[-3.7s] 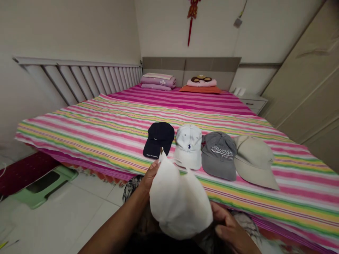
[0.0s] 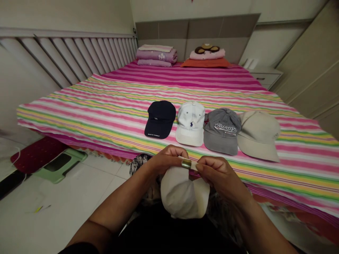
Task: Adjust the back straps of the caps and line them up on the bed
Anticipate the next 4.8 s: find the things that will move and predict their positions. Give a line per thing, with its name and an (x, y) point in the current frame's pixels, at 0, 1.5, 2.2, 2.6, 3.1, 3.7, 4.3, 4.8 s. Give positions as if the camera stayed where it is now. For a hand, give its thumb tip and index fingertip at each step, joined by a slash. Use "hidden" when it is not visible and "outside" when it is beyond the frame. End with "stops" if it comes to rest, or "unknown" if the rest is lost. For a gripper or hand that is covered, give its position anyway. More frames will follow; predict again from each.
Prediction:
left hand: (188, 162)/(184, 164) (188, 163)/(185, 165) (187, 168)/(186, 157) (190, 167)/(189, 157) (188, 163)/(188, 157) (188, 161)/(187, 156) (184, 158)/(184, 154) (174, 150)/(188, 155)
right hand: (195, 163)/(202, 176) (194, 164)/(196, 173) (194, 160)/(196, 168) (193, 158)/(196, 167) (191, 160)/(194, 164) (192, 160)/(194, 168) (193, 160)/(194, 166) (193, 159)/(195, 165)

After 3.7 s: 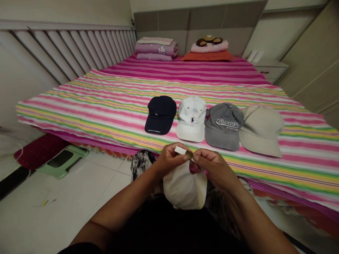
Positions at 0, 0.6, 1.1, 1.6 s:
left hand: (188, 156)/(188, 152) (185, 153)/(185, 150) (175, 145)/(189, 151) (187, 154)/(188, 155)

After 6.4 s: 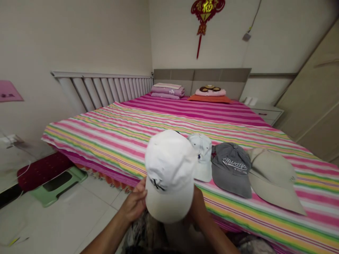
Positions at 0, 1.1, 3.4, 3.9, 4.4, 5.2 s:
white CK logo cap: (169, 175) (147, 142) stops
left hand: (149, 191)/(153, 174) (136, 154)/(138, 146) unknown
right hand: (179, 182)/(179, 181) (171, 168)/(174, 169) (173, 220)/(175, 222) (216, 210)/(218, 209) (276, 209)/(275, 202) (204, 224)/(206, 235)

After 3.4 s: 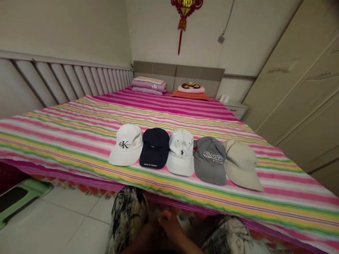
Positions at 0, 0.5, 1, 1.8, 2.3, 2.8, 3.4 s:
white CK logo cap: (127, 145) (127, 145) (127, 145) (126, 144) (135, 156) (187, 224) outside
right hand: (158, 219)/(160, 221) (199, 203)/(200, 202) (247, 195)/(246, 189) (188, 219)/(190, 228) (188, 196)/(181, 191) (214, 197)/(208, 189) (215, 217)/(212, 223)

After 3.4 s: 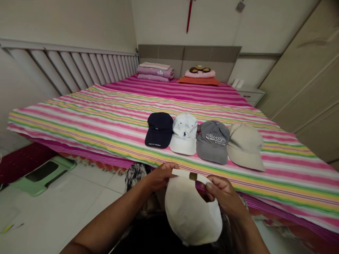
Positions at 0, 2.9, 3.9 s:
white CK logo cap: (192, 209) (143, 128) (143, 128)
navy baseball cap: (159, 130) (184, 140) (189, 197)
right hand: (208, 181)/(205, 188) (197, 167)/(197, 166) (199, 174)/(195, 168)

